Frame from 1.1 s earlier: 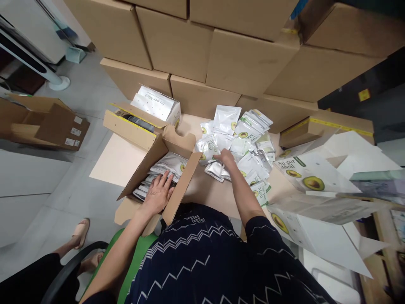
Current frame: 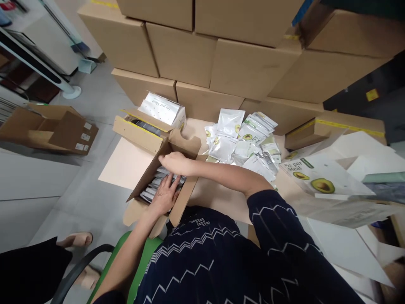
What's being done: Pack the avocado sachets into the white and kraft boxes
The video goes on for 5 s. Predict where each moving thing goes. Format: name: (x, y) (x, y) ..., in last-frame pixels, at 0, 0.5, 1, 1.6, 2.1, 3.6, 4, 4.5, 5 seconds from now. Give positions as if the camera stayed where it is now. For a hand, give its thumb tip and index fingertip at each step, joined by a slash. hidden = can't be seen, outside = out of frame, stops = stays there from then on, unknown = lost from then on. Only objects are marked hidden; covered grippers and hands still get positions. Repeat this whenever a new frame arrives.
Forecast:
avocado sachet: (170, 169) (179, 162) (179, 162) hidden hidden hidden hidden hidden hidden
avocado sachet: (230, 122) (227, 120) (222, 131) (175, 150) (174, 162) (180, 159) (180, 159) hidden hidden
avocado sachet: hidden hidden hidden (216, 135) (216, 135) (219, 138) (220, 141) (193, 136) (177, 156)
left hand: (178, 191)/(180, 177) (178, 190)/(180, 176) (179, 190)/(180, 177) (175, 178)/(181, 170) (177, 169)/(177, 169) (166, 189)/(161, 177) (165, 173)/(167, 162) (169, 173)/(181, 158) (170, 171)/(180, 162)
right hand: (168, 161)/(164, 160) (225, 112)/(226, 111) (227, 125)/(229, 126) (185, 154)/(181, 153) unknown

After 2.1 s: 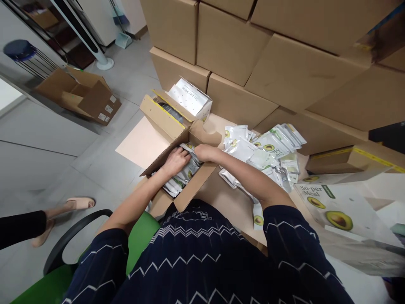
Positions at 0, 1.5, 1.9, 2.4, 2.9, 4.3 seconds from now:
avocado sachet: (238, 136) (239, 140) (238, 142) (221, 130) (193, 147) hidden
left hand: (190, 159)/(190, 159) (176, 175)/(174, 163) (179, 160)/(183, 150) (182, 161)/(196, 150) (183, 160)/(194, 153) unknown

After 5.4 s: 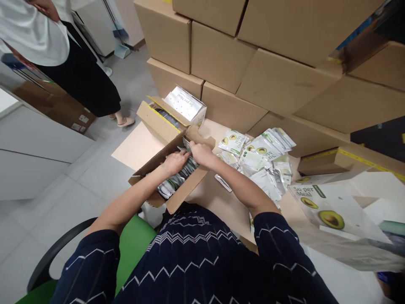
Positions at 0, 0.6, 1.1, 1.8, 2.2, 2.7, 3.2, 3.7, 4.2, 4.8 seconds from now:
left hand: (185, 159)/(189, 155) (181, 162)/(186, 160) (137, 183)/(130, 172) (142, 163)/(139, 167) (131, 174)/(137, 172) (146, 181)/(143, 166) (146, 181)/(142, 164) (156, 174)/(145, 165) (150, 180)/(153, 171) (162, 185)/(153, 172)
right hand: (194, 150)/(192, 148) (192, 157)/(191, 154) (210, 136)/(207, 136) (196, 148)/(194, 145) (197, 154)/(192, 152) (196, 154)/(193, 149) (191, 151)/(183, 143) (190, 150)/(181, 138) (208, 161)/(201, 156) (199, 154)/(193, 145)

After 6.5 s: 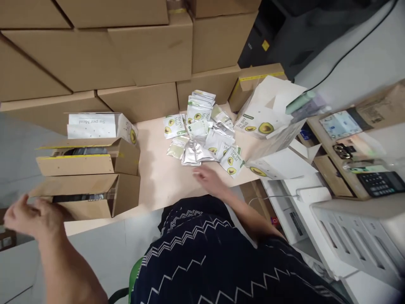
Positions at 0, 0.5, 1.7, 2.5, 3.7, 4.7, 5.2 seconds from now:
white avocado-print box: (282, 156) (280, 168) hidden (166, 190) (172, 178) (175, 181) (176, 172)
bunch of avocado sachets: (233, 161) (233, 161) (227, 155) (192, 149) (164, 199) (173, 198) (174, 194)
right hand: (194, 174)/(191, 172) (300, 160)/(297, 165) (217, 166)/(233, 153) (206, 166)/(202, 171) (190, 165)/(189, 156) (202, 180)/(182, 159) (207, 174)/(192, 156)

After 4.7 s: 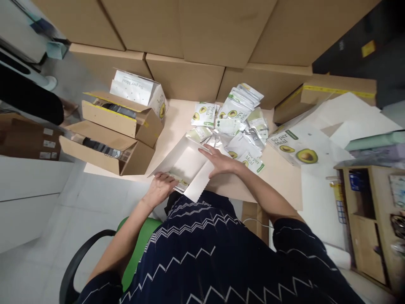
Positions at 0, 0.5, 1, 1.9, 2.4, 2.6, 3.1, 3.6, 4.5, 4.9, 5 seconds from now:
white avocado-print box: (184, 167) (187, 159) (178, 156) stops
avocado sachet: (251, 163) (251, 163) (249, 164) (168, 165) (170, 177) (169, 175) (179, 175) (179, 176) hidden hidden hidden
avocado sachet: (239, 149) (239, 149) (239, 149) (239, 149) (239, 149) (239, 149) hidden hidden (169, 167) (176, 172) (177, 172)
left hand: (174, 186)/(176, 186) (176, 189)/(181, 186) (177, 190)/(180, 185) (180, 192)/(180, 183) (177, 188)/(174, 177) (176, 187)/(172, 172) (179, 188)/(179, 178) (180, 189)/(179, 179) (180, 189)/(177, 177) (180, 187)/(175, 169) (180, 187)/(178, 171)
right hand: (209, 178)/(198, 149) (217, 175)/(209, 151) (247, 170)/(252, 170) (175, 169)/(174, 171) (176, 182)/(177, 184) (175, 182)/(174, 184) unknown

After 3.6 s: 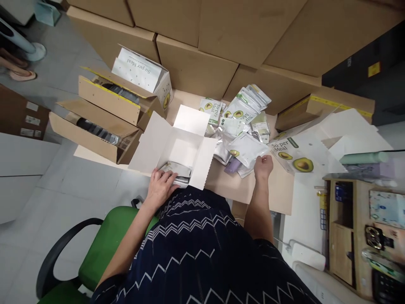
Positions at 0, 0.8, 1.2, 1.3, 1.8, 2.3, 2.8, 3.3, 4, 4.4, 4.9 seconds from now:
avocado sachet: hidden (172, 161) (177, 166) (178, 166) (180, 165) (180, 165) (179, 166) (179, 165) (180, 167) hidden hidden
avocado sachet: (239, 113) (239, 113) (239, 113) (239, 113) (239, 113) (239, 113) (239, 113) (235, 114) (177, 152) (175, 162) (177, 161)
left hand: (177, 185)/(177, 174) (178, 185)/(176, 172) (178, 182)/(175, 164) (178, 182)/(178, 166) (178, 182)/(180, 169) (178, 182)/(179, 169) (178, 182)/(179, 170) (178, 182)/(179, 170) (179, 183)/(179, 171) (179, 182)/(179, 165) (178, 182)/(180, 169)

